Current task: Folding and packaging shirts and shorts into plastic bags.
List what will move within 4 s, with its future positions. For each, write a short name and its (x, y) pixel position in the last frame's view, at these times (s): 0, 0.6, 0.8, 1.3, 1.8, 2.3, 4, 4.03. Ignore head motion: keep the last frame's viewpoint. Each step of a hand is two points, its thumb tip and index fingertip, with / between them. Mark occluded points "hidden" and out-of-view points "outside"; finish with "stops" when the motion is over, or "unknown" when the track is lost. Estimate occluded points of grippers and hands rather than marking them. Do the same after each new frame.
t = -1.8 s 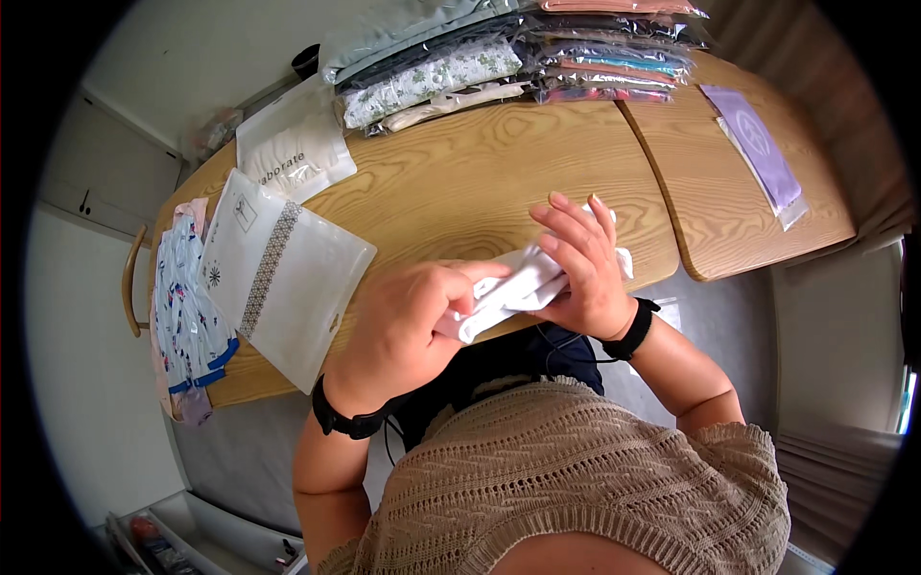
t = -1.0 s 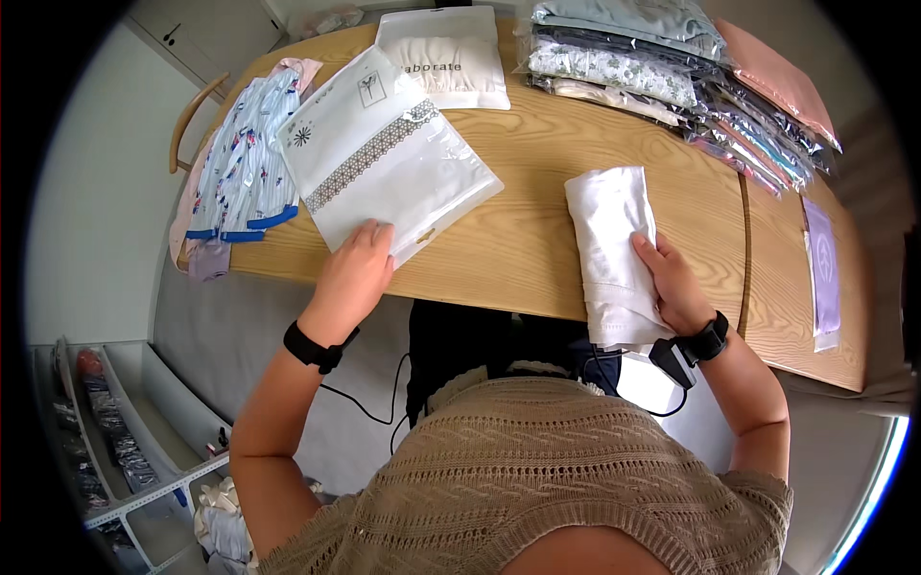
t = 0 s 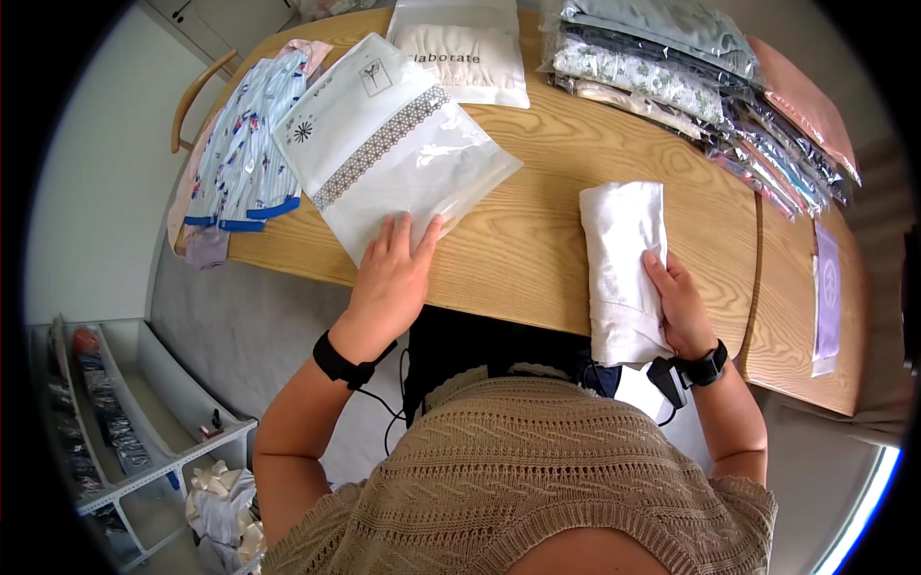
folded white garment: (625, 270) (624, 271) (623, 272) (620, 263) (506, 255) (533, 261) (565, 233) (566, 230)
white zip bag with lace band print: (391, 155) (385, 151) (393, 152) (384, 153) (407, 166) (448, 168) (572, 232) (576, 236)
left hand: (415, 262)/(436, 222) (418, 231)/(409, 227) (394, 235)/(405, 219) (378, 247)/(406, 200) (419, 263)/(437, 200) (456, 270)/(492, 218) (551, 362)/(606, 319) (556, 367)/(612, 326)
right hand: (647, 256)/(630, 258) (647, 257)/(630, 260) (648, 255)/(629, 259) (648, 243)/(627, 239) (529, 236)/(503, 232) (544, 220)/(521, 223) (542, 196)/(530, 182) (541, 199)/(529, 185)

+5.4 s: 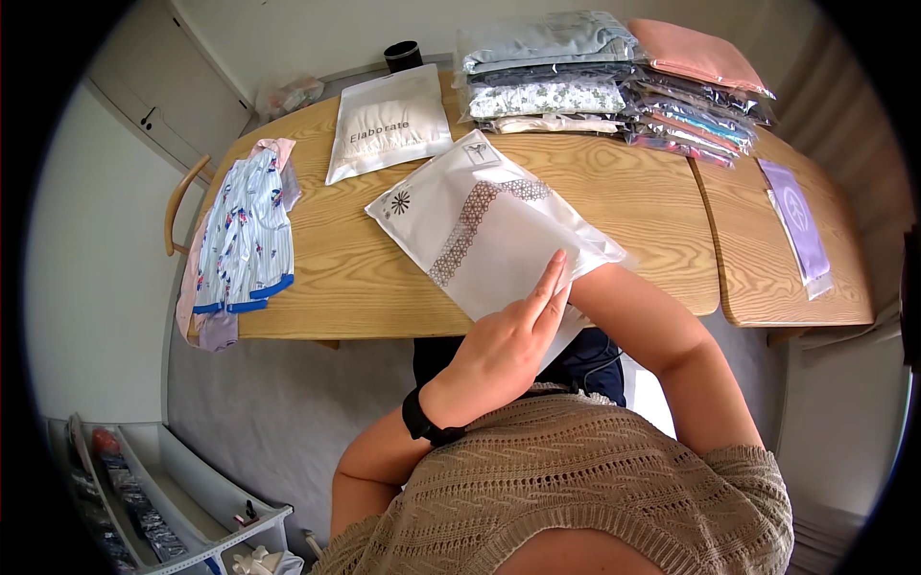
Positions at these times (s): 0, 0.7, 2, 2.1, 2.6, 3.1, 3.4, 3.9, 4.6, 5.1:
folded white garment: (468, 208) (462, 204) (452, 204) (449, 202) (455, 205) (463, 217) (464, 240) (441, 236) (399, 300) (454, 286)
white zip bag with lace band print: (492, 233) (495, 242) (488, 238) (488, 238) (495, 247) (504, 240) (488, 258) (417, 145) (496, 242) (541, 283)
left hand: (526, 338)/(557, 285) (529, 353)/(564, 302) (528, 345)/(564, 298) (531, 347)/(566, 303) (520, 349)/(559, 294) (370, 265)/(426, 129) (320, 280)/(388, 124) (327, 205)/(359, 182) (370, 266)/(389, 223) (419, 209)/(414, 178)
right hand: (482, 223)/(474, 214) (494, 222)/(486, 213) (481, 237)/(474, 228) (487, 237)/(479, 228) (511, 263)/(502, 255) (684, 221)/(671, 172) (567, 245)/(551, 177) (504, 149)/(494, 159) (688, 186)/(664, 181) (655, 250)/(623, 244)

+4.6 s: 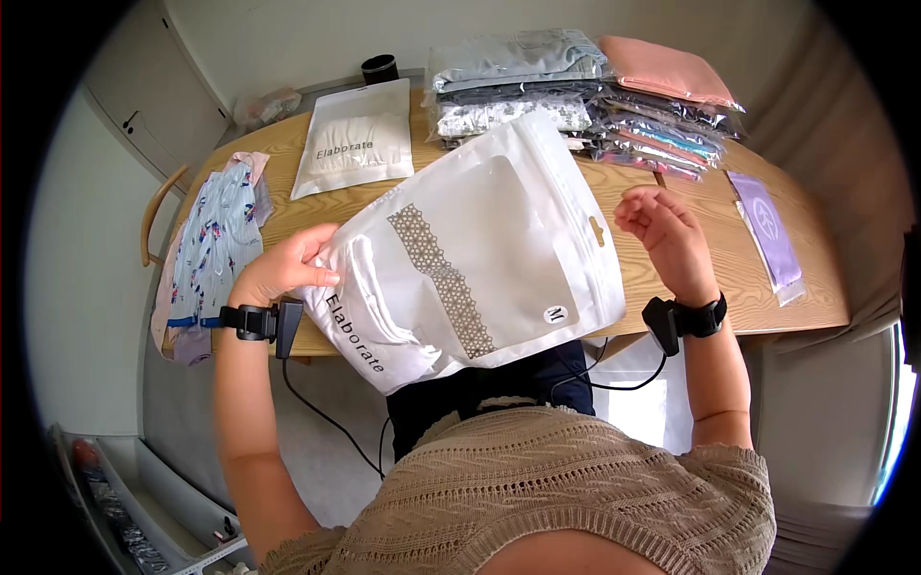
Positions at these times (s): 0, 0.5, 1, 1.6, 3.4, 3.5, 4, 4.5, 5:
folded white garment: (367, 316) (420, 302) (434, 300) (437, 286) (426, 270) (425, 269) (425, 263) (428, 263) (382, 258)
white zip bag with lace band print: (460, 259) (506, 298) (515, 308) (516, 305) (504, 284) (503, 282) (500, 277) (493, 284) (471, 216)
left hand: (339, 282)/(358, 240) (387, 226)/(384, 195) (390, 291)/(386, 271) (367, 304)/(358, 301) (410, 327)/(379, 291) (411, 328)/(380, 291) (405, 327)/(369, 292) (453, 360)/(457, 306) (349, 269)/(363, 256)
right hand: (651, 201)/(627, 197) (618, 265)/(587, 259) (515, 337)/(465, 301) (481, 332)/(434, 309) (477, 310)/(444, 271) (475, 309)/(441, 268) (568, 282)/(546, 259) (647, 295)/(635, 291) (687, 224)/(675, 212)

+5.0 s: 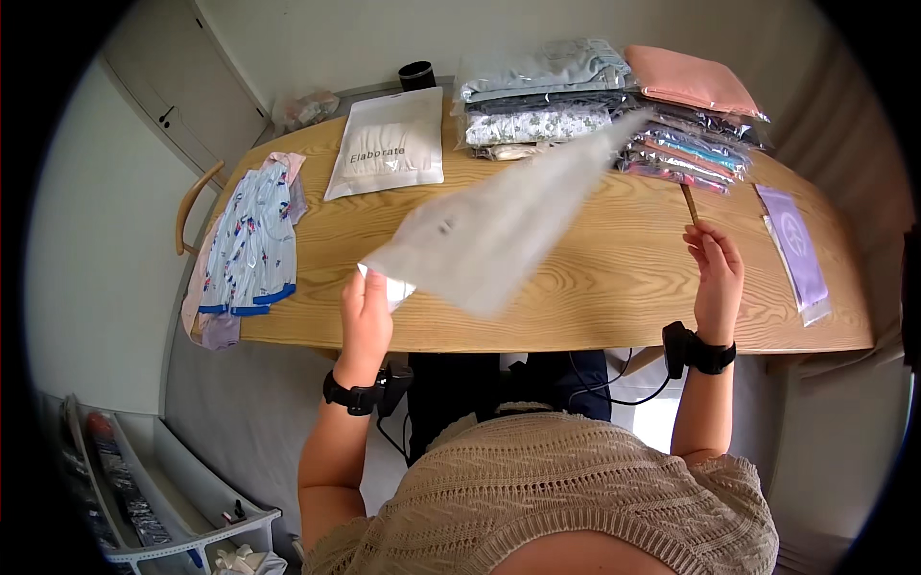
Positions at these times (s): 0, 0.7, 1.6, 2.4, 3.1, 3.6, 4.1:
folded white garment: (410, 259) (500, 273) (536, 273) (547, 268) (544, 270) (537, 271) (526, 272)
white zip bag with lace band print: (497, 223) (484, 174) (530, 188) (547, 180) stops
left hand: (377, 267)/(392, 256) (400, 222)/(415, 230) (343, 127)/(346, 116) (410, 122)/(393, 92) (444, 100)/(419, 78) (467, 92)/(449, 70) (495, 85)/(464, 66)
right hand: (710, 237)/(699, 225) (571, 202)/(564, 210) (612, 241)/(610, 240) (620, 245)/(618, 242) (612, 250)/(610, 242) (606, 251)/(605, 245) (598, 251)/(596, 246)

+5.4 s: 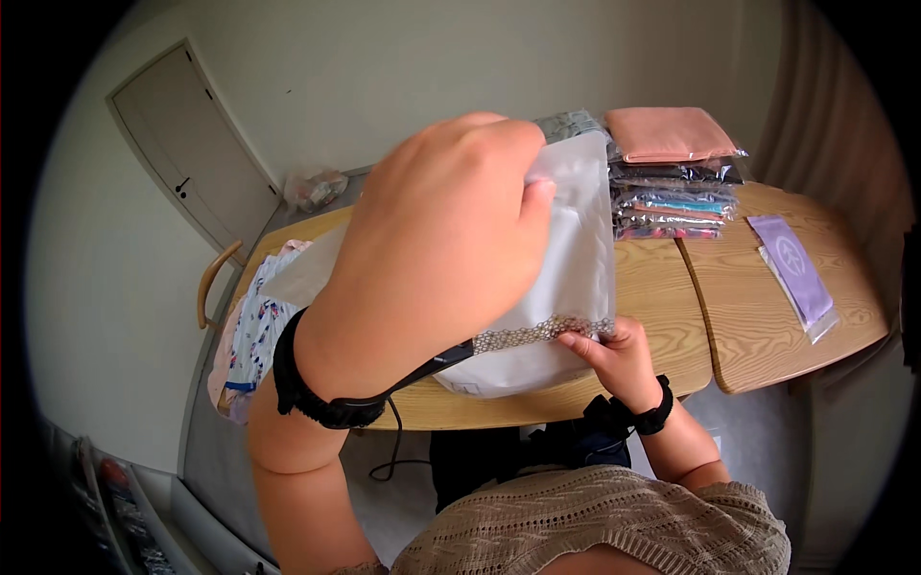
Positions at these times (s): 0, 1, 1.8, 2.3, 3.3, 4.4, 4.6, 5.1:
folded white garment: (515, 367) (513, 362) (445, 304) (393, 252) hidden hidden hidden hidden
white zip bag with lace band print: (554, 287) (511, 272) (438, 208) (393, 219) (396, 225) stops
light blue striped cartoon shorts: (256, 328) (256, 328) (256, 328) (256, 328) (251, 324) (478, 381) (483, 384) (676, 302)
light blue striped cartoon shorts: hidden hidden hidden hidden (245, 352) (281, 320) (283, 316) (281, 324)
left hand: (535, 180)/(515, 151) (463, 152)/(461, 118) (392, 338)/(388, 313) (344, 256)/(348, 254) (295, 340)/(293, 339) (283, 331)/(271, 321) (331, 326)/(319, 312) (316, 304)/(314, 305)
right hand: (561, 339)/(560, 332) (556, 362)/(557, 333) (510, 247)/(510, 231) (597, 305)/(592, 292) (628, 325)/(622, 315) (569, 372)/(565, 365) (583, 353)/(575, 355) (716, 293)/(704, 288)

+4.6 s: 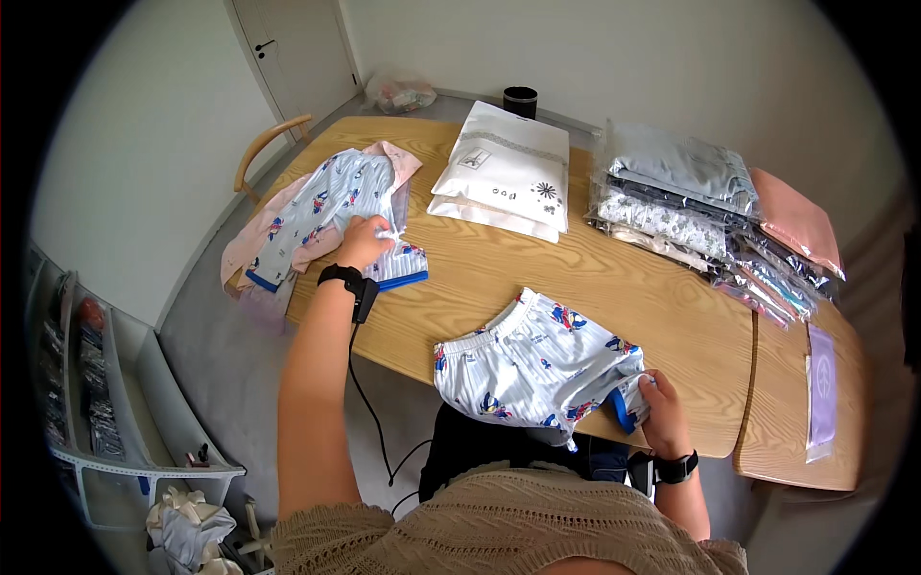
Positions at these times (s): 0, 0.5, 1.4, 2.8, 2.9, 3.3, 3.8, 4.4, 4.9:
light blue striped cartoon shorts: (540, 367) (726, 363) (731, 367) (719, 375) (724, 370) (774, 346) (714, 493) (577, 344) (588, 347)
light blue striped cartoon shorts: (338, 208) (334, 217) (637, 393) (575, 324) (575, 324) (575, 324) (575, 324) hidden hidden
left hand: (387, 238)/(379, 218) (382, 209)/(379, 210) (593, 408)/(633, 382) (504, 258)/(489, 236) (503, 261)/(483, 230) (638, 324)/(631, 276) (642, 488)/(679, 412) (507, 257)/(503, 266) (518, 256)/(521, 261)
right hand: (645, 377)/(636, 375) (763, 374)/(754, 364) (736, 395)/(736, 389) (729, 321)/(740, 314) (734, 315)/(741, 309) (837, 287)/(816, 281) unknown

